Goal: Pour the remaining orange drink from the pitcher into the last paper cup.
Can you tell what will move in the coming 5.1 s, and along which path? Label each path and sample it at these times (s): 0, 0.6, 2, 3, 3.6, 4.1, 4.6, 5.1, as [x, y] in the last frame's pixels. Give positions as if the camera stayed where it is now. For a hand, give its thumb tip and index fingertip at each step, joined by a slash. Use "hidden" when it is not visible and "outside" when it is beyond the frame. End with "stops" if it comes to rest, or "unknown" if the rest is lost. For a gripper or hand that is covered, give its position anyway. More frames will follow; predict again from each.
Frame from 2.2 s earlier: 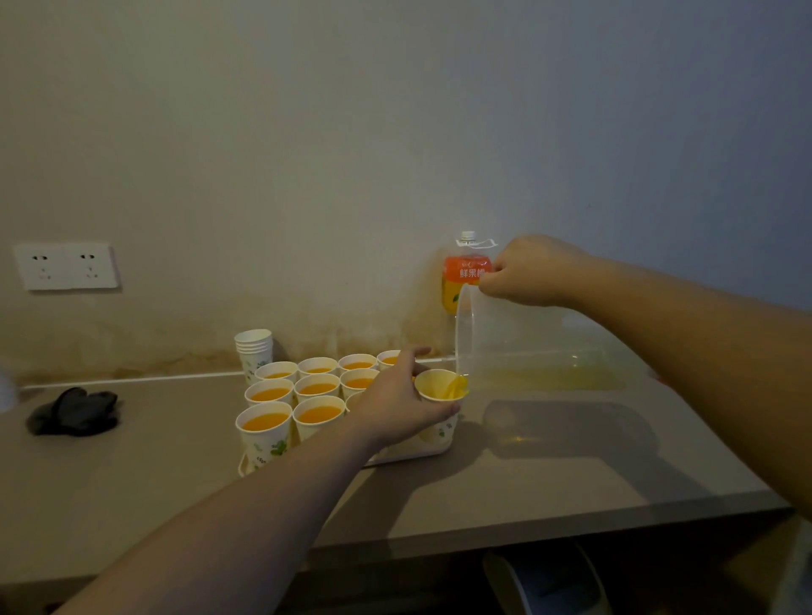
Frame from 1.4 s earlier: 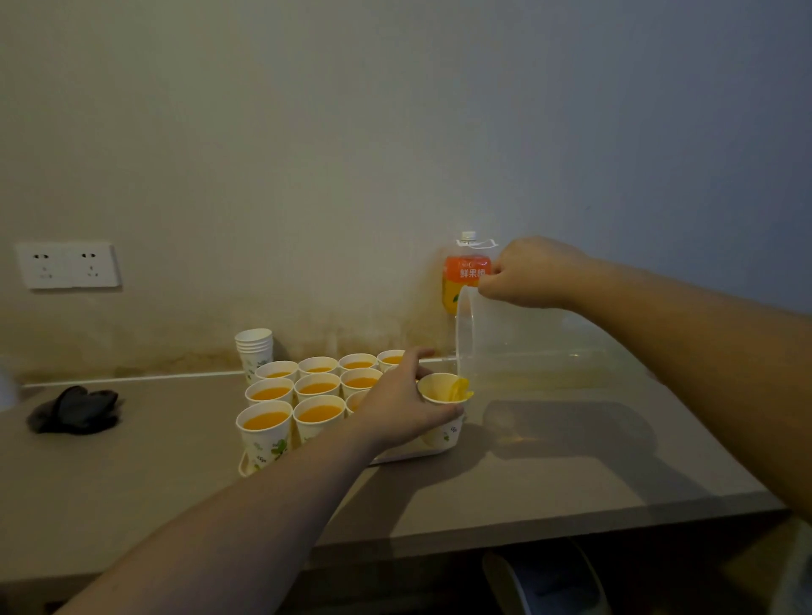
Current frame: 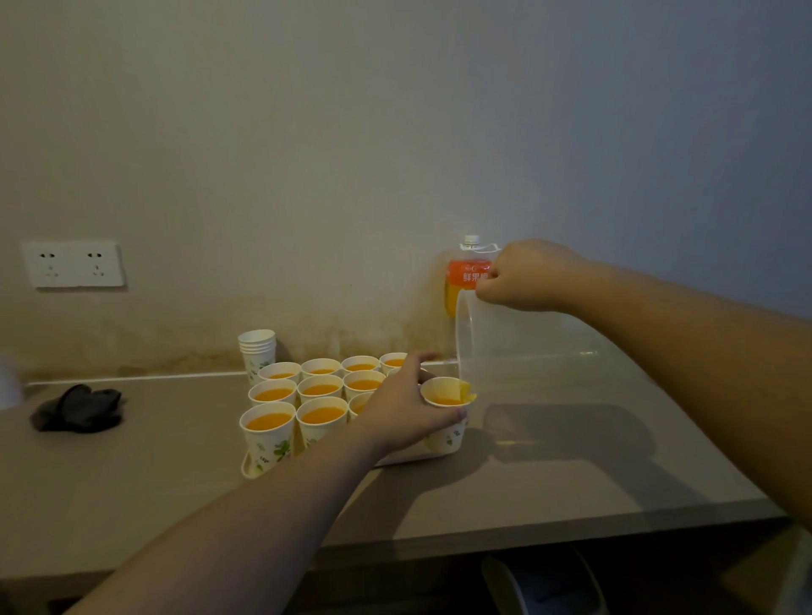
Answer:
clear plastic pitcher: [546, 340] [536, 333] [514, 322] [510, 354] [509, 361] [492, 334] [431, 303] [395, 280]
leaf-patterned paper cup: [445, 413] [445, 413] [437, 407] [429, 419] [425, 421] [425, 428] stops
left hand: [468, 407]/[435, 349] [468, 405]/[432, 348] [460, 399]/[414, 335] [448, 406]/[418, 353] [450, 415]/[413, 366] [433, 393]/[401, 346] [417, 313]/[389, 284] [384, 273]/[358, 251]
right hand: [480, 283]/[505, 298] [469, 281]/[497, 298] [449, 281]/[479, 298] [482, 291]/[501, 317] [483, 293]/[500, 320] [484, 261]/[492, 294] [464, 238]/[466, 259] [436, 212]/[441, 235]

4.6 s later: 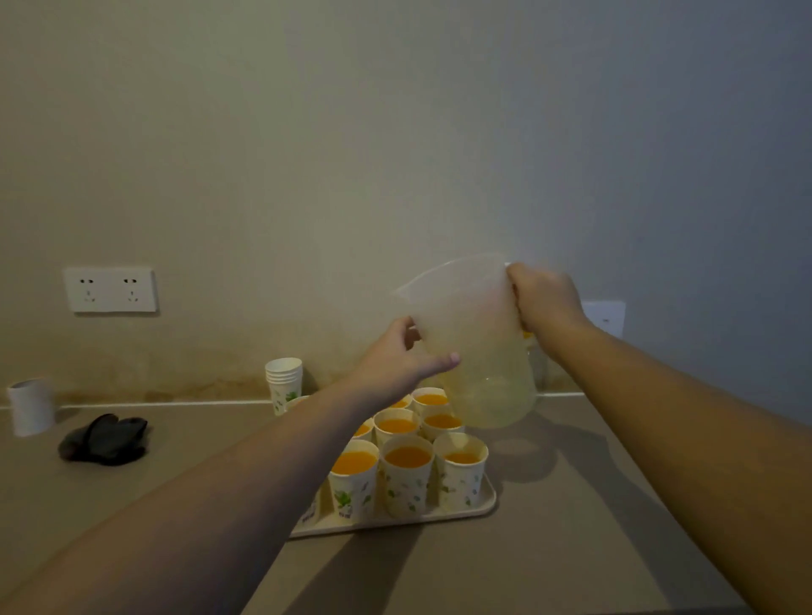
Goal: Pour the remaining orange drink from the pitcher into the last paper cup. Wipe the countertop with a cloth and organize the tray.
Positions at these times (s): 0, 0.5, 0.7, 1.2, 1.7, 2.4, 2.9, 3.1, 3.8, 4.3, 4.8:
clear plastic pitcher: [472, 340] [430, 311] [417, 305] [410, 332] [415, 348] stops
dark gray cloth: [105, 440] [105, 440] [105, 440] [105, 440] [105, 440] [105, 440] [105, 440] [105, 440] [139, 445] [116, 561] [128, 571]
left hand: [459, 354]/[426, 318] [420, 306]/[391, 281] [408, 299]/[379, 274] [408, 330]/[377, 306] [407, 354]/[381, 333] [388, 348]/[368, 334] [239, 396]/[233, 376] [149, 435]/[148, 409] [123, 465]/[125, 454] [67, 567]/[77, 539] [56, 607]/[71, 573]
right hand: [511, 271]/[513, 295] [476, 241]/[480, 264] [465, 241]/[467, 267] [453, 290]/[447, 300] [452, 317]/[451, 323] [444, 325]/[452, 320] [255, 387]/[256, 359] [169, 422]/[171, 388] [138, 478]/[144, 437] [69, 590]/[70, 569] [69, 614]/[76, 580]

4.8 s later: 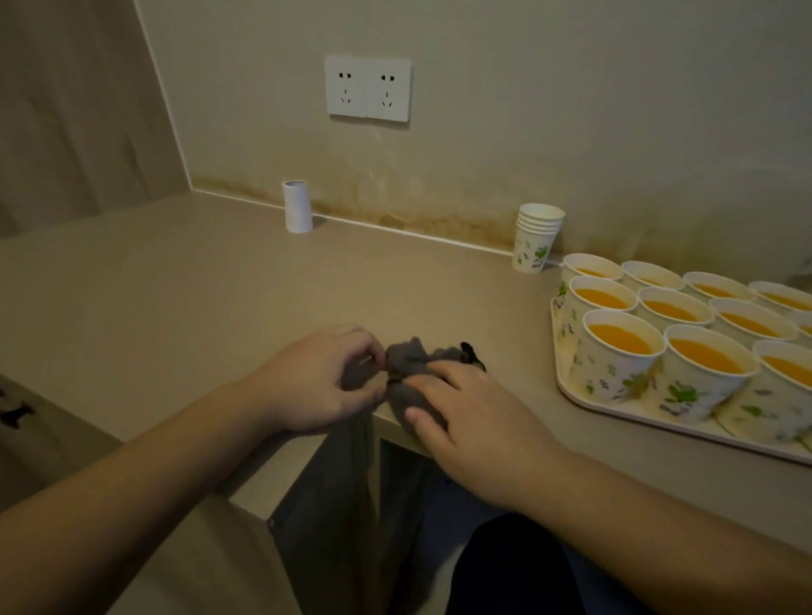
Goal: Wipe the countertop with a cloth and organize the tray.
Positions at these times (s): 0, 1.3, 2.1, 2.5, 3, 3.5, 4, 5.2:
dark gray cloth: [426, 380] outside outside outside outside hidden hidden outside
left hand: [388, 393]/[386, 365] outside outside outside outside outside [685, 232]/[591, 245] [568, 334]/[558, 341]
right hand: [408, 406]/[398, 375] outside outside outside outside outside outside outside

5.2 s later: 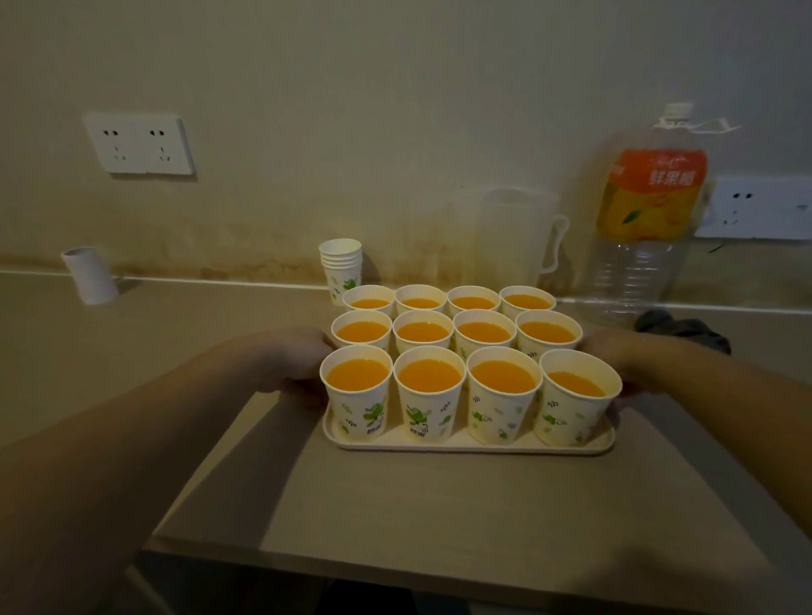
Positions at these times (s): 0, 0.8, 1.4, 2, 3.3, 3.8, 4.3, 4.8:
leaf-patterned paper cup: [574, 398] [547, 403] [502, 400] [411, 384] outside outside outside outside
tray of juice-filled paper cups: [463, 387] [440, 390] [401, 388] [316, 379] outside outside outside outside
left hand: [350, 369]/[342, 378] [335, 372]/[333, 369] [304, 368]/[301, 366] [228, 367]/[225, 364] outside outside outside outside
right hand: [568, 388]/[575, 386] [544, 386]/[557, 400] [508, 377]/[519, 394] [421, 359]/[437, 373] [100, 368]/[121, 379] [12, 374]/[19, 391] outside/[9, 399] outside/[27, 372]

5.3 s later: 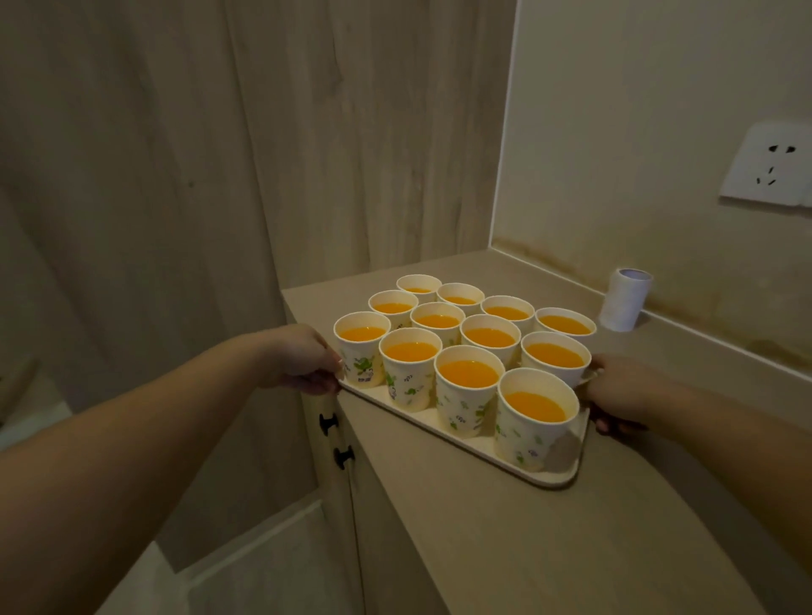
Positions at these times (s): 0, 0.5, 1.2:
leaf-patterned paper cup: [533, 417] [449, 416] [413, 408]
tray of juice-filled paper cups: [464, 385] [457, 385] [440, 378]
left hand: [337, 372]/[340, 376] [321, 351]/[332, 356] [325, 345]/[342, 351]
right hand: [586, 391]/[577, 382] [561, 406]/[580, 408] [549, 409]/[551, 424]

